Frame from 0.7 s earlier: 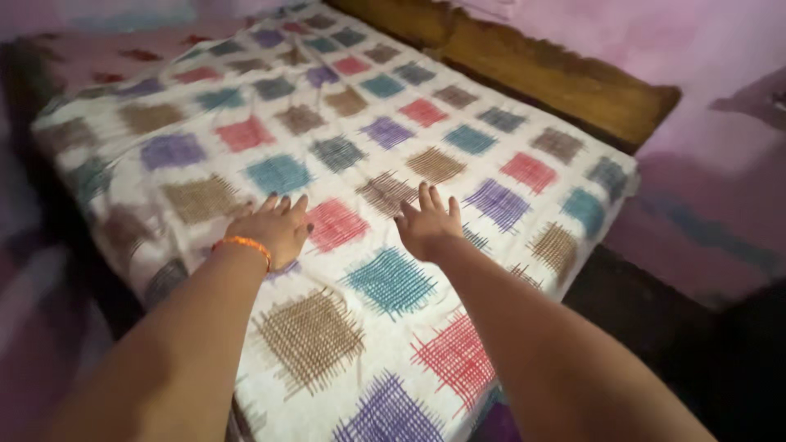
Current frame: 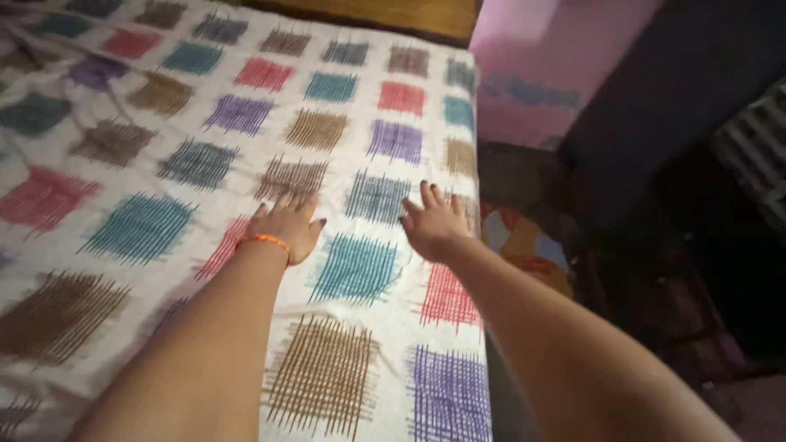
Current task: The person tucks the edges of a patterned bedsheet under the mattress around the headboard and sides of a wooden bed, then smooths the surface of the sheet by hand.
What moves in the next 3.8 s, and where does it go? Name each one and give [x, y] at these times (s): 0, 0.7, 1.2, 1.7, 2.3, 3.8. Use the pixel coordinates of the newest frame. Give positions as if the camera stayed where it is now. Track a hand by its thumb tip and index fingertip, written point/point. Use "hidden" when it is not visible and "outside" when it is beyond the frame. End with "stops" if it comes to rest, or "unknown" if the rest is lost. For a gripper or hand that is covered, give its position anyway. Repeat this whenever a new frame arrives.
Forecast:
white bedsheet with colored crosshatch squares: [246, 203] [246, 203] [261, 246] [276, 265] [286, 254] [269, 306]
left hand: [322, 222]/[313, 191] [307, 251]/[305, 222] [308, 298]/[307, 268] [267, 411]/[262, 363] [317, 339]/[310, 293] [292, 414]/[285, 351]
right hand: [402, 220]/[406, 199] [379, 241]/[388, 227] [344, 279]/[358, 264] [310, 370]/[346, 348] [319, 318]/[347, 285] [326, 373]/[357, 347]

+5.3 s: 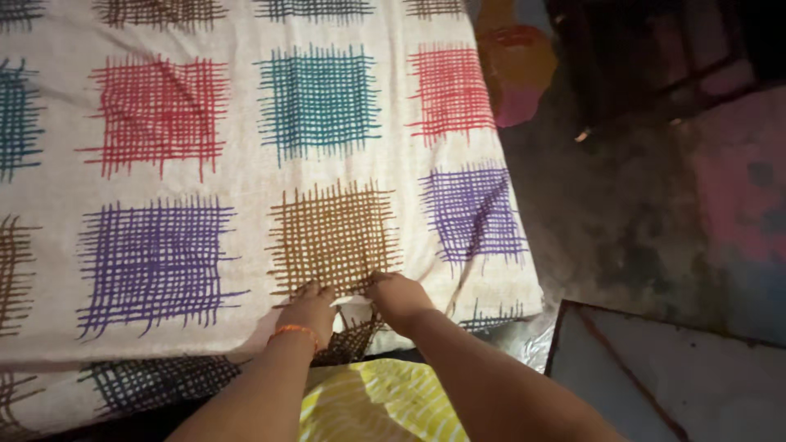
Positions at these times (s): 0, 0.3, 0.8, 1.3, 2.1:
white bedsheet with colored crosshatch squares: [252, 184] [261, 177] [281, 174] [287, 171] [305, 179]
left hand: [329, 310]/[330, 290] [328, 329]/[324, 326] [359, 348]/[352, 326] [352, 349]/[353, 348] [400, 313]/[394, 307]
right hand: [377, 302]/[369, 298] [387, 317]/[379, 311] [443, 316]/[432, 274] [446, 308]/[440, 308] [498, 276]/[500, 279]

